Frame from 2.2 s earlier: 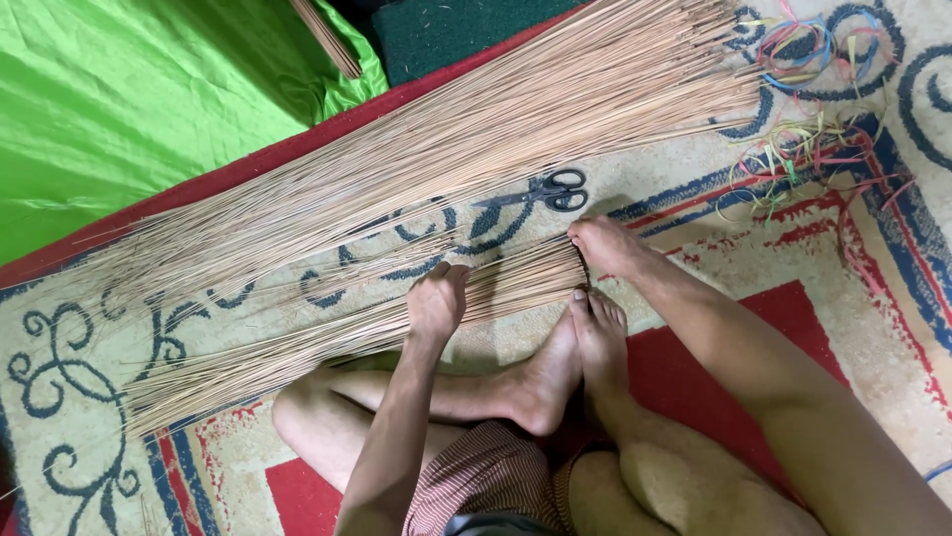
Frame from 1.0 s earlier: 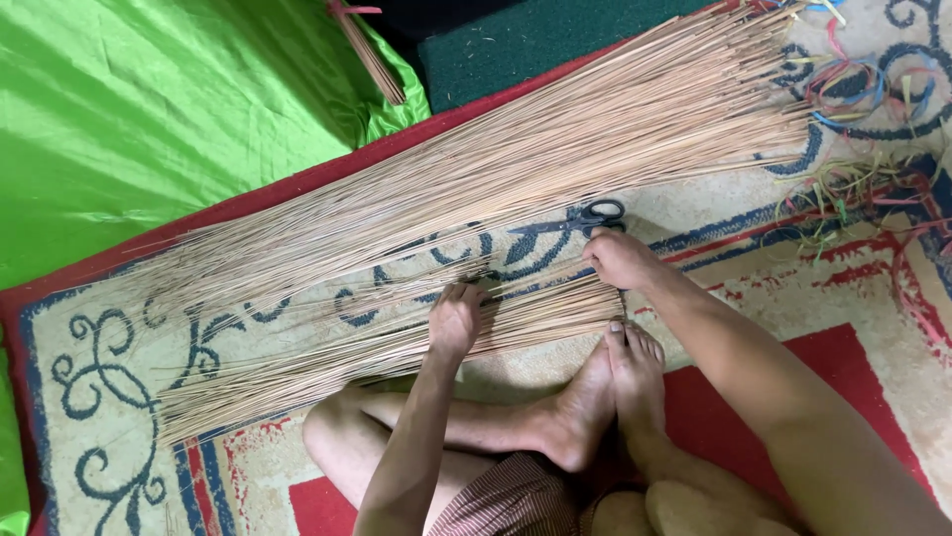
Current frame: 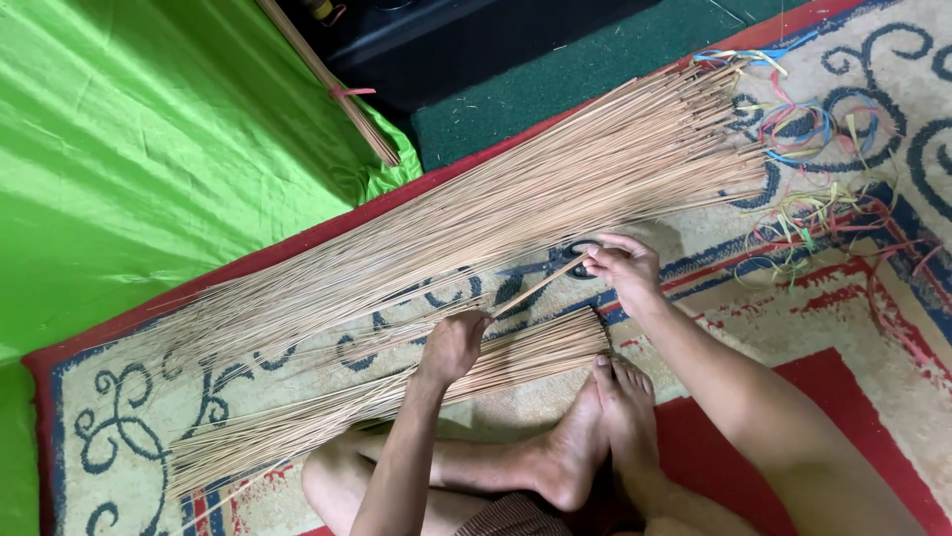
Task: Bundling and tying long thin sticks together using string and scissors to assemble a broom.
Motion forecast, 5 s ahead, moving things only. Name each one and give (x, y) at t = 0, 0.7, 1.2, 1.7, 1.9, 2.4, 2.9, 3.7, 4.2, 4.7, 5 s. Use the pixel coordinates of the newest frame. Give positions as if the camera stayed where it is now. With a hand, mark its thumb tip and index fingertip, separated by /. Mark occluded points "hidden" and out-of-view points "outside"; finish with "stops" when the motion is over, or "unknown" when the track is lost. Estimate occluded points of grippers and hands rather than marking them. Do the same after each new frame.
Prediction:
few long thin sticks: (431, 354) (428, 361) (427, 360) (412, 358) (386, 369) (436, 340) (502, 329) (581, 307) (640, 324) (670, 329) (687, 330)
left hand: (487, 323)/(492, 325) (484, 324)/(489, 333) (483, 323)/(486, 336) (479, 320)/(485, 330) (487, 324)/(490, 332) (473, 332)/(478, 332) (507, 332)/(506, 336) (472, 330)/(470, 335) (510, 329)/(508, 335) (491, 319)/(491, 325) (486, 321)/(482, 311)
right hand: (591, 249)/(600, 234) (584, 251)/(592, 236) (580, 253)/(595, 231) (581, 250)/(591, 235) (563, 263)/(570, 231) (560, 310)/(554, 311) (547, 322)/(542, 328) (566, 317)/(569, 324) (545, 330)/(547, 340) (542, 322)/(546, 334) (540, 314)/(537, 324)

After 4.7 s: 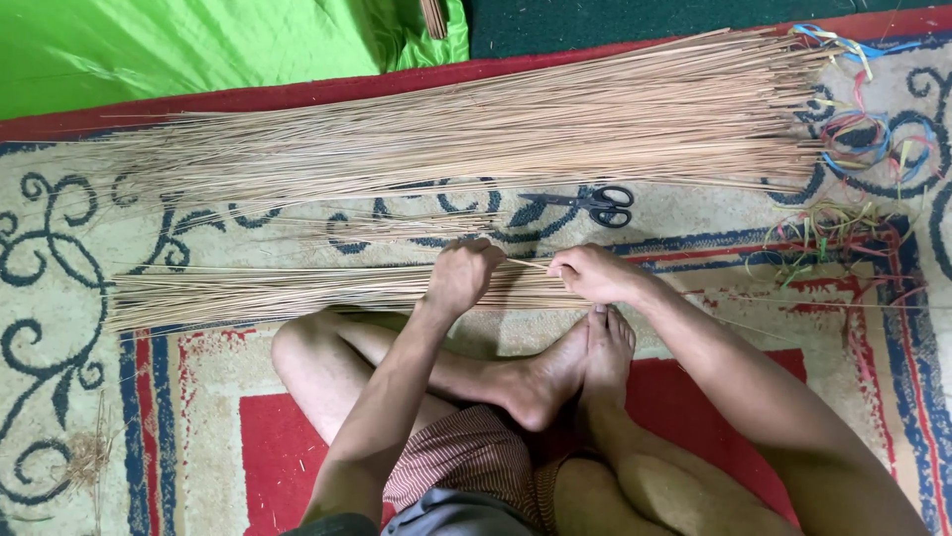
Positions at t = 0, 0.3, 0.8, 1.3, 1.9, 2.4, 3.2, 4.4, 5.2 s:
black-handled scissors: (586, 203) (586, 203) (586, 203) (586, 203) (569, 223) (542, 255) (548, 264) (581, 215) (584, 208)
few long thin sticks: (684, 310) (707, 315) (716, 340) (697, 340) (693, 344) (704, 345) (714, 378) (712, 373) (650, 259)
left hand: (500, 258)/(497, 264) (500, 259)/(499, 248) (469, 234)/(473, 214) (458, 249)/(461, 236) (470, 256)/(474, 244) (490, 275)/(495, 263) (509, 281)/(515, 269) (487, 283)/(493, 274) (377, 214)/(381, 204)
right hand: (561, 274)/(559, 287) (560, 266)/(552, 275) (562, 271)/(553, 277) (602, 230)/(603, 223) (586, 254)/(593, 234) (558, 285)/(589, 264) (562, 293)/(588, 271) (604, 240)/(613, 230) (568, 250)/(561, 264)

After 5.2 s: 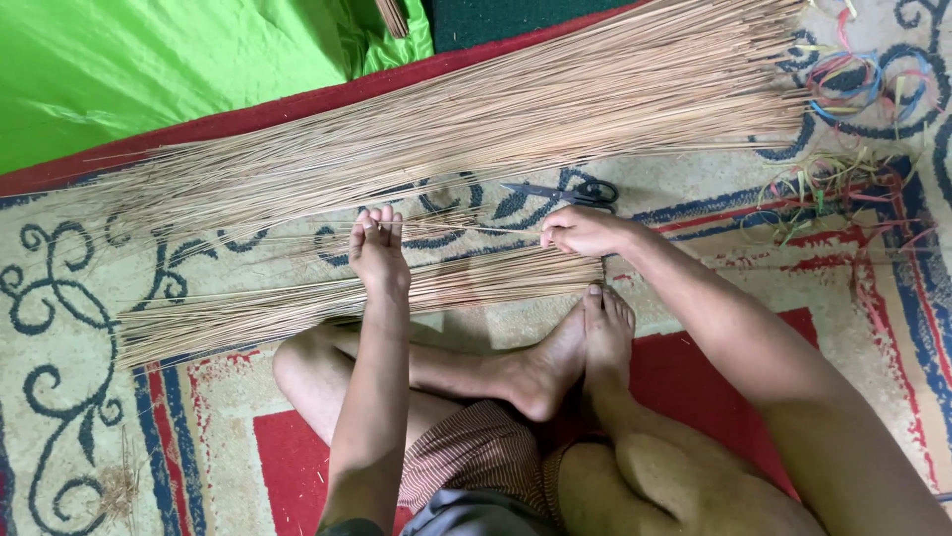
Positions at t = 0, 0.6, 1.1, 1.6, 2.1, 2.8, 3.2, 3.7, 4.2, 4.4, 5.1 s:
few long thin sticks: (640, 235) (670, 220) (578, 231) (559, 241) (493, 247) (434, 262) (429, 272) (396, 266) stops
left hand: (361, 222)/(364, 211) (518, 255)/(520, 235) (446, 255)/(446, 260) (497, 254)/(494, 257) (449, 260)/(445, 262) (453, 264)/(450, 264) (491, 265)/(489, 265) (464, 252)/(463, 257) (469, 255)/(468, 253) (470, 258)/(466, 257) (473, 263)/(464, 255)
right hand: (555, 236)/(550, 250) (539, 246)/(541, 257) (568, 236)/(567, 243) (528, 252)/(514, 252) (567, 237)/(561, 240) (570, 239)/(567, 242) (540, 253)/(540, 255) (590, 218)/(583, 214) (601, 220)/(599, 214) (599, 230)/(598, 222) (598, 238)/(597, 230)

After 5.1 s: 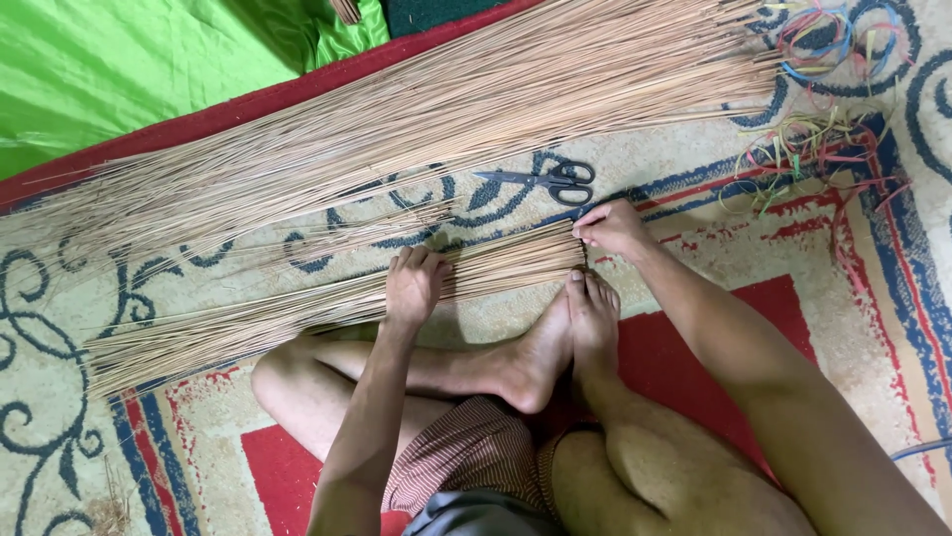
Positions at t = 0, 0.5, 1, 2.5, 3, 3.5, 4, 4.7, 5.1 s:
few long thin sticks: hidden hidden hidden (427, 173) (432, 196) (441, 207) (445, 223) (467, 267) (434, 267)
left hand: (452, 270)/(442, 263) (429, 286)/(419, 274) (433, 282)/(421, 264) (397, 174)/(390, 168) (406, 184)/(400, 183) (393, 190)/(392, 190) (407, 232)/(406, 232) (480, 273)/(479, 267) (430, 272)/(428, 273)
right hand: (578, 234)/(576, 225) (589, 231)/(587, 225) (581, 231)/(578, 223) (461, 190)/(454, 189) (452, 204)/(458, 206) (477, 209)/(476, 203) (471, 223)/(467, 216) (520, 256)/(522, 254) (565, 233)/(568, 231)

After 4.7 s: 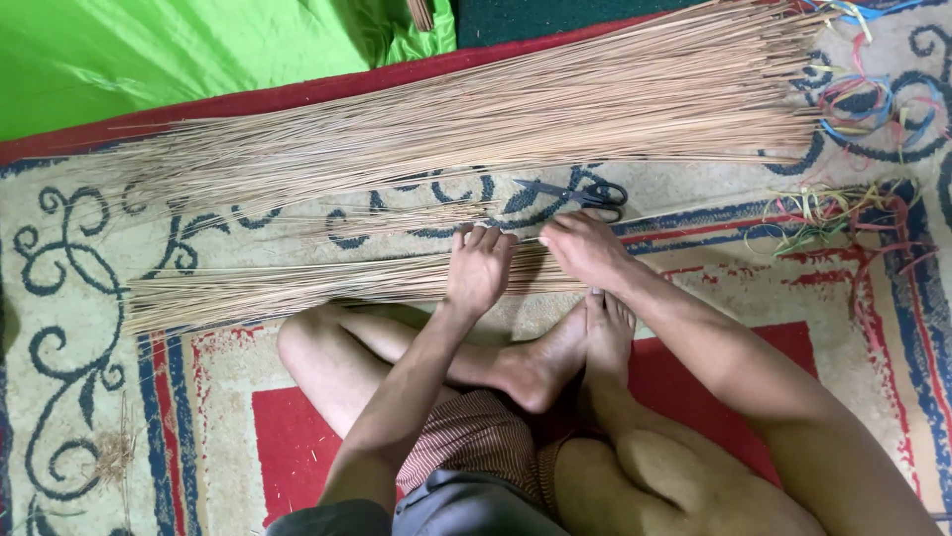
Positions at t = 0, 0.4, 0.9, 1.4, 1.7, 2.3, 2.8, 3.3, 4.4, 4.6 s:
few long thin sticks: (498, 243) (466, 238) (454, 248) (409, 249) (402, 253) (388, 251) (369, 276) (325, 310) (242, 339) (302, 309)
left hand: (511, 250)/(511, 243) (463, 241)/(460, 243) (509, 246)/(506, 246) (473, 247)/(471, 246) (476, 252)/(474, 251) (480, 259)/(480, 257) (478, 266)/(480, 260) (465, 284)/(469, 279) (487, 324)/(474, 331) (500, 262)/(495, 270)
right hand: (550, 242)/(552, 240) (596, 228)/(598, 226) (548, 242)/(545, 241) (602, 234)/(611, 237) (605, 242)/(609, 245) (609, 255)/(609, 256) (625, 258)/(614, 244) (645, 271)/(640, 250) (824, 293)/(831, 231) (777, 206)/(769, 161)

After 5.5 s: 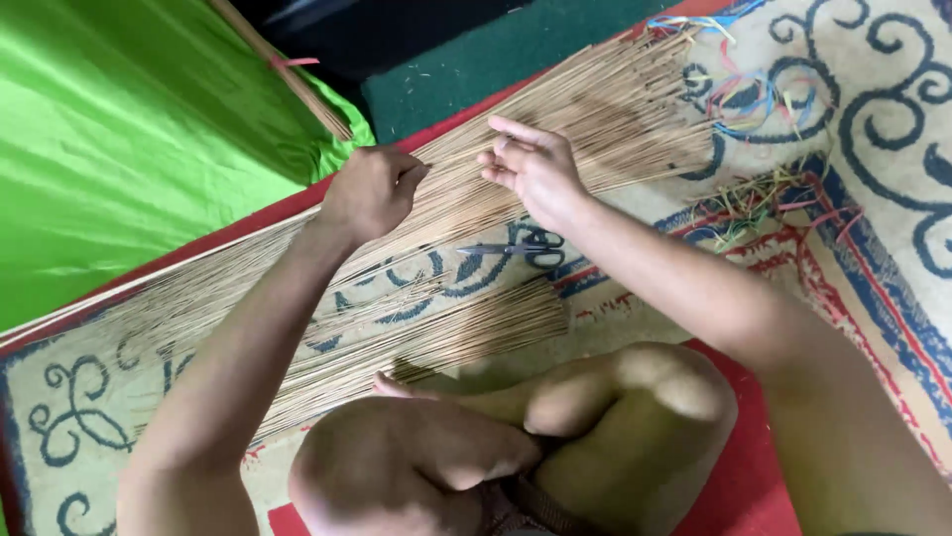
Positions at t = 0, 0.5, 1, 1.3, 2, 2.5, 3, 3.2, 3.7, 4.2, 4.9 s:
few long thin sticks: (268, 234) (295, 306) (262, 305) (265, 298) (280, 328) (254, 341) (211, 403) (241, 419) (293, 406) (341, 386) (418, 370)
left hand: (421, 174)/(408, 196) (454, 219)/(446, 232) (434, 249)/(421, 228) (424, 447)/(408, 449) (387, 268)/(380, 248) (367, 290)/(375, 295) (355, 349)/(359, 353) (393, 375)/(394, 375) (413, 382)/(417, 376) (427, 371)/(427, 365) (443, 373)/(445, 366)
right hand: (498, 141)/(493, 114) (510, 180)/(515, 157) (504, 199)/(505, 180) (495, 178)/(494, 159) (488, 193)/(489, 171) (498, 229)/(507, 201) (481, 311)/(489, 279) (465, 365)/(447, 335) (503, 373)/(497, 365) (515, 370)/(515, 362) (492, 378)/(493, 374)

